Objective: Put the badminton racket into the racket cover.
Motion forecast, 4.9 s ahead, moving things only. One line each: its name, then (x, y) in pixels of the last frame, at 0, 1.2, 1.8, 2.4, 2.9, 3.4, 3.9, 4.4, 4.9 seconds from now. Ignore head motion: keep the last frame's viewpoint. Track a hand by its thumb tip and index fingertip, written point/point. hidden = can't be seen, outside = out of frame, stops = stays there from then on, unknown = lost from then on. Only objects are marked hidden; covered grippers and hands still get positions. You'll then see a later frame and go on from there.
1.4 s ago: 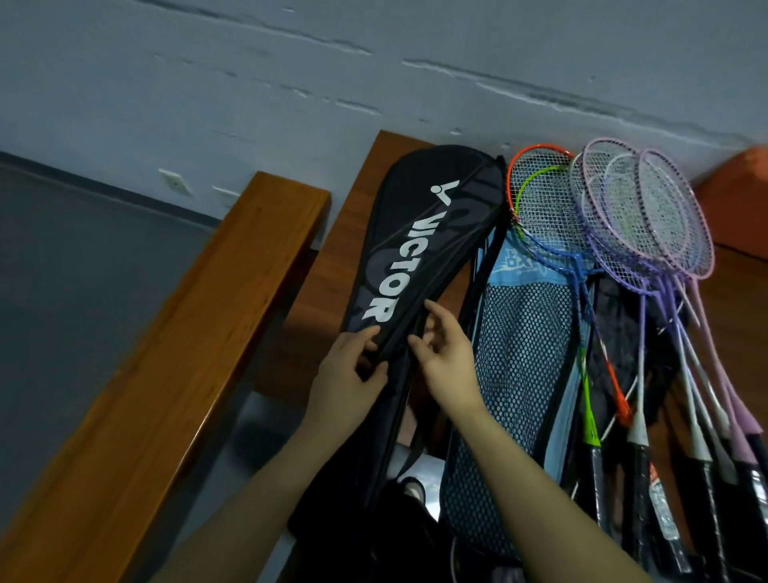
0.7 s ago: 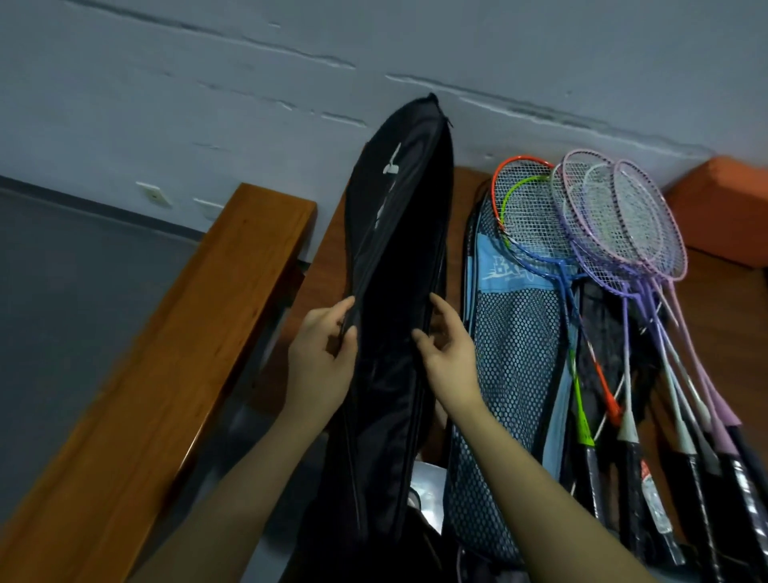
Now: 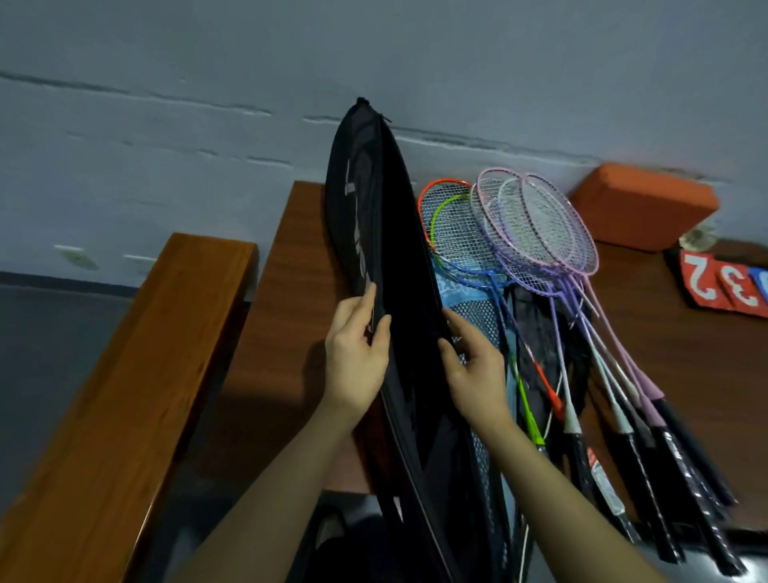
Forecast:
black Victor racket cover: (406, 331) (537, 351) (538, 342) (533, 341) (538, 337) (555, 348) (532, 364) (546, 366) (497, 364)
pair of pink badminton rackets: (593, 303) (628, 318) (615, 312) (618, 310) (677, 332) (661, 365) (630, 380) (577, 352) (514, 344)
left hand: (383, 316)/(368, 280) (543, 328)/(530, 303) (543, 322)/(529, 298) (529, 323)/(517, 299) (541, 302)/(522, 283) (568, 311)/(556, 286) (541, 338)/(534, 314) (547, 343)/(558, 331) (498, 338)/(503, 317)
right hand: (442, 341)/(442, 308) (624, 350)/(620, 338) (604, 333)/(601, 311) (609, 333)/(602, 310) (668, 363)/(658, 336) (661, 394)/(643, 367) (619, 416)/(602, 381) (563, 383)/(549, 350) (510, 376)/(501, 345)

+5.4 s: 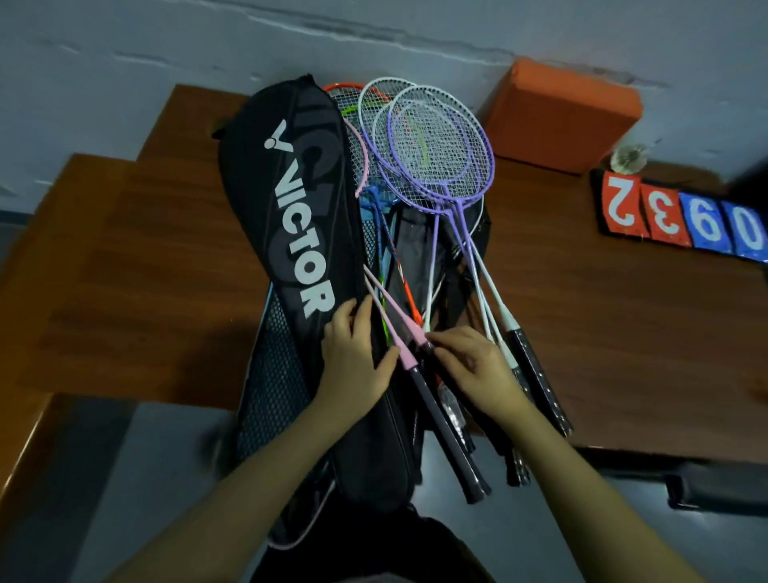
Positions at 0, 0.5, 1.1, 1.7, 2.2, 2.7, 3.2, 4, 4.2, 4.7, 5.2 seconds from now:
black Victor racket cover: (324, 282) (345, 318) (325, 333) (311, 343) (295, 365) (290, 354) (295, 354) (287, 360) (290, 362) (295, 356) (293, 343)
pair of pink badminton rackets: (370, 276) (391, 313) (373, 347) (354, 350) (331, 358) (329, 372) (338, 361) (330, 377) (331, 362) (342, 362) hidden
left hand: (396, 350)/(368, 298) (427, 459)/(374, 410) (388, 464)/(362, 427) (371, 458)/(345, 421) (337, 467)/(328, 457) (335, 467)/(315, 448) (336, 456)/(312, 440) (324, 445)/(299, 434) (331, 446)/(307, 429) (345, 434)/(324, 422) (337, 417)/(316, 408)
right hand: (436, 348)/(425, 333) (482, 515)/(468, 415) (429, 522)/(431, 451) (405, 506)/(405, 440) (386, 494)/(384, 448) (361, 504)/(365, 458) (414, 495)/(380, 408) (363, 472)/(358, 429) (362, 481)/(368, 436) (363, 482)/(378, 415) (362, 462)/(362, 420)

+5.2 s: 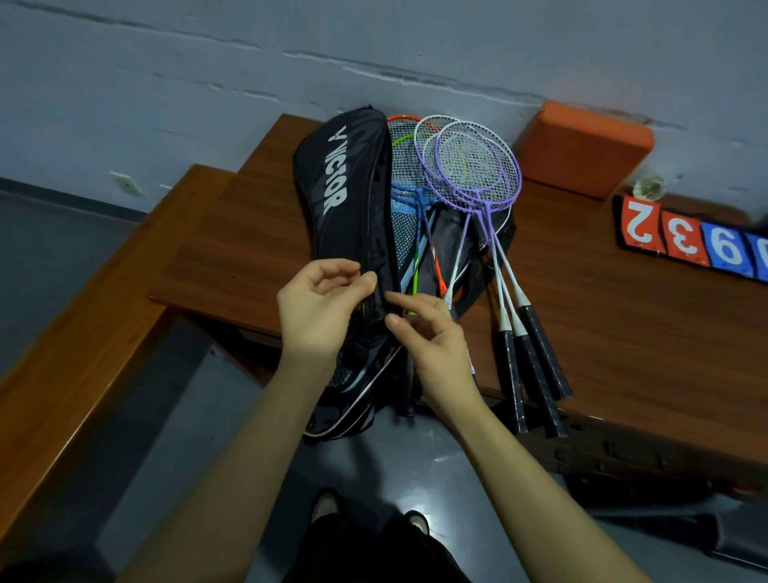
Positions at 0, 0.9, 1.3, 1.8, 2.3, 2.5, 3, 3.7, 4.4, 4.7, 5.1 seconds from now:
black Victor racket cover: (352, 222) (389, 230) (373, 220) (368, 209) (344, 221) (340, 215) (302, 220) (265, 184) (250, 187) (246, 183) (261, 184)
pair of pink badminton rackets: hidden hidden hidden hidden (346, 147) (331, 153) (305, 219) (268, 192) (256, 195) stops
left hand: (372, 276)/(360, 266) (432, 311)/(422, 287) (375, 220)/(376, 203) (365, 172)/(369, 160) (345, 156)/(332, 144) (321, 164)/(317, 145) (283, 191)/(278, 166) (252, 130)/(244, 114) (227, 126)/(227, 109) (223, 98)/(243, 89) (243, 92)/(261, 91)
right hand: (384, 320)/(387, 293) (457, 324)/(461, 302) (409, 229)/(427, 220) (393, 192)/(396, 183) (350, 201)/(350, 188) (331, 184)/(337, 184) (335, 186)/(339, 175) (276, 137)/(285, 128) (247, 98)/(246, 88) (242, 100)/(238, 96) (260, 107)/(263, 108)

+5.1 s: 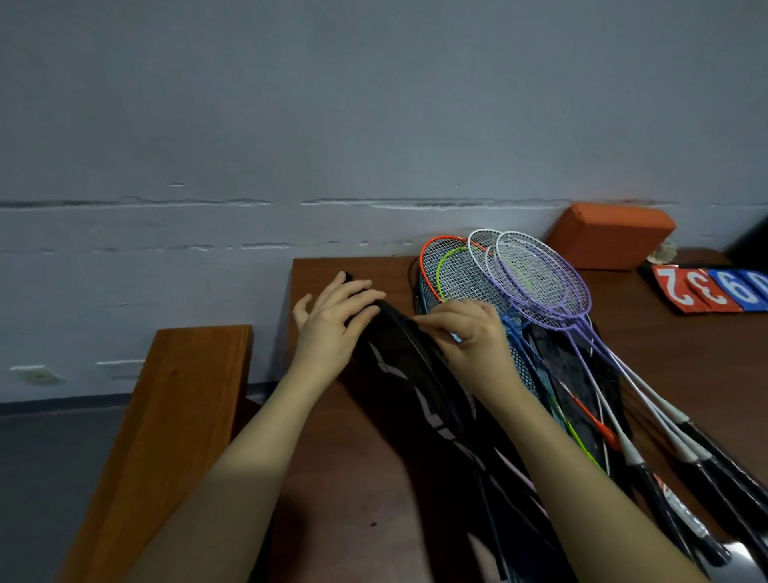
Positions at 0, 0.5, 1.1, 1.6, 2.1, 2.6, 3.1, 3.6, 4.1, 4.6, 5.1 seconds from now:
black Victor racket cover: (462, 427) (498, 435) (514, 446) (506, 438) (513, 445) (512, 445) (510, 457) (510, 459) (489, 433) (495, 427) (490, 407)
left hand: (375, 303)/(386, 291) (405, 280)/(405, 266) (466, 323)/(461, 315) (516, 395)/(525, 380) (532, 374)/(527, 376) (572, 447)/(576, 428) (561, 435)/(558, 425) (629, 513)/(621, 491) (601, 484)/(592, 476) (677, 541)/(667, 537) (651, 499)/(646, 497)
right hand: (422, 324)/(413, 319) (498, 359)/(491, 353) (535, 381)/(525, 378) (557, 392)/(548, 388) (587, 433)/(579, 428) (625, 462)/(610, 458) (649, 495)/(637, 489) (677, 532)/(664, 527) (699, 555)/(698, 553) (719, 570)/(713, 564) outside

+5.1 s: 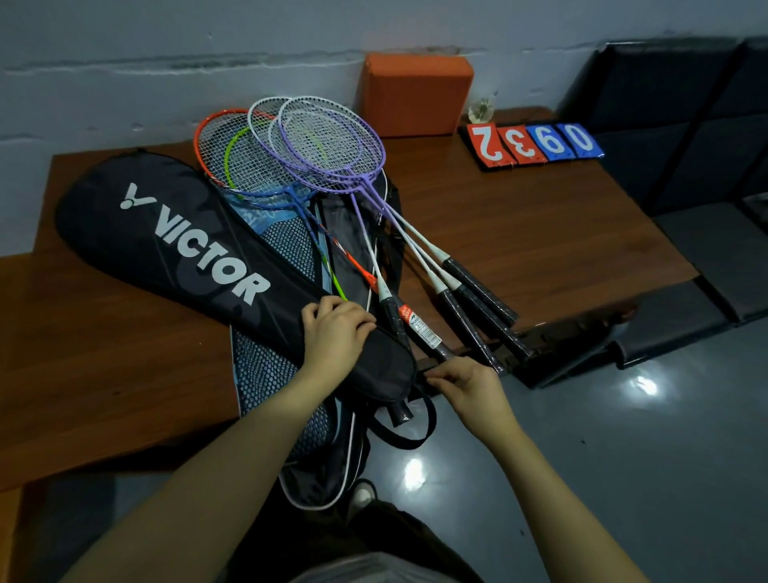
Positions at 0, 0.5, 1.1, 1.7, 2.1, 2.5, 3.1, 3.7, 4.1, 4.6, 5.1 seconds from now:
black Victor racket cover: (240, 270) (233, 283) (216, 302) (148, 303) (126, 312) (124, 315) (110, 323) stops
blue mesh racket cover: (288, 252) (288, 252) (288, 252) (288, 252) (288, 252) (288, 252) (280, 291) (280, 287) (266, 310) (265, 313) (253, 302)
left hand: (372, 322)/(372, 322) (305, 348)/(243, 327) (244, 360)/(211, 329) (92, 342)/(69, 312) (69, 390)/(55, 362) (84, 386)/(93, 375) (250, 320)/(227, 303) (228, 265)/(215, 243) (210, 301)/(196, 272) (217, 295)/(193, 279) (184, 261)/(176, 234)
right hand: (429, 381)/(425, 380) (336, 341)/(333, 300) (274, 354)/(275, 313) (141, 337)/(153, 299) (115, 371)/(126, 330) (144, 371)/(156, 344) (318, 325)/(324, 307) (311, 303)/(323, 280) (295, 306)/(310, 278) (295, 307)/(296, 281) (282, 290)/(282, 261)

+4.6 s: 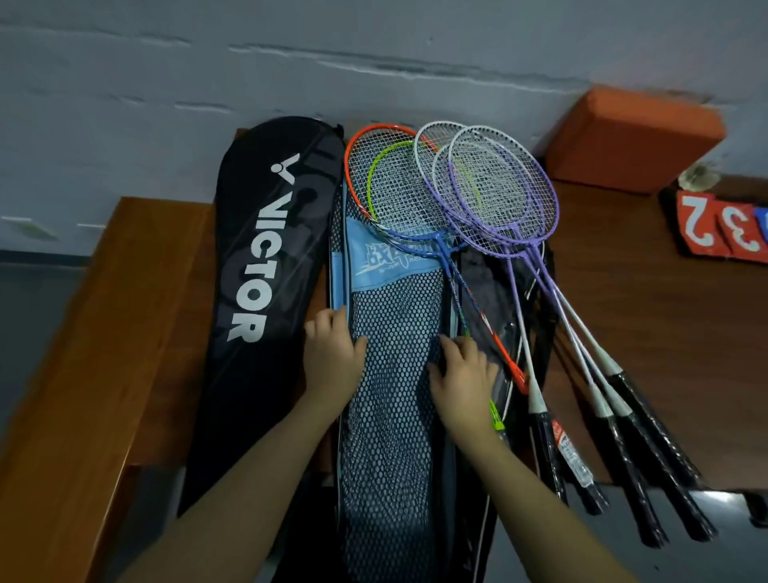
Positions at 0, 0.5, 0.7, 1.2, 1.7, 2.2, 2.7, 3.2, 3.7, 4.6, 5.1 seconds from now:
blue mesh racket cover: (394, 355) (392, 349) (374, 349) (350, 363) (351, 356) (327, 332) (305, 358) (308, 366) (295, 372) (284, 374) (351, 345)
green and blue badminton racket: (460, 313) (460, 313) (433, 316) (411, 331) (423, 326) (437, 300) (404, 310) (404, 323) stops
orange and blue badminton racket: (481, 313) (481, 313) (470, 320) (452, 323) (460, 314) (481, 297) (476, 304) stops
left hand: (363, 335)/(343, 309) (357, 312)/(355, 278) (333, 316)/(327, 281) (299, 334)/(290, 311) (311, 295)/(291, 267) (279, 271)/(261, 242) (243, 316)/(222, 292) (304, 331)/(299, 318) (323, 308)/(323, 289) (224, 311)/(233, 283) (307, 313)/(302, 254)
right hand: (433, 370)/(442, 340) (431, 354)/(439, 320) (416, 345)/(419, 313) (414, 341)/(423, 325) (424, 339)/(421, 319) (440, 319)/(436, 293) (386, 327)/(394, 312) (345, 352)/(351, 335) (353, 355)/(350, 343) (316, 341)/(310, 305) (374, 255)/(362, 224)

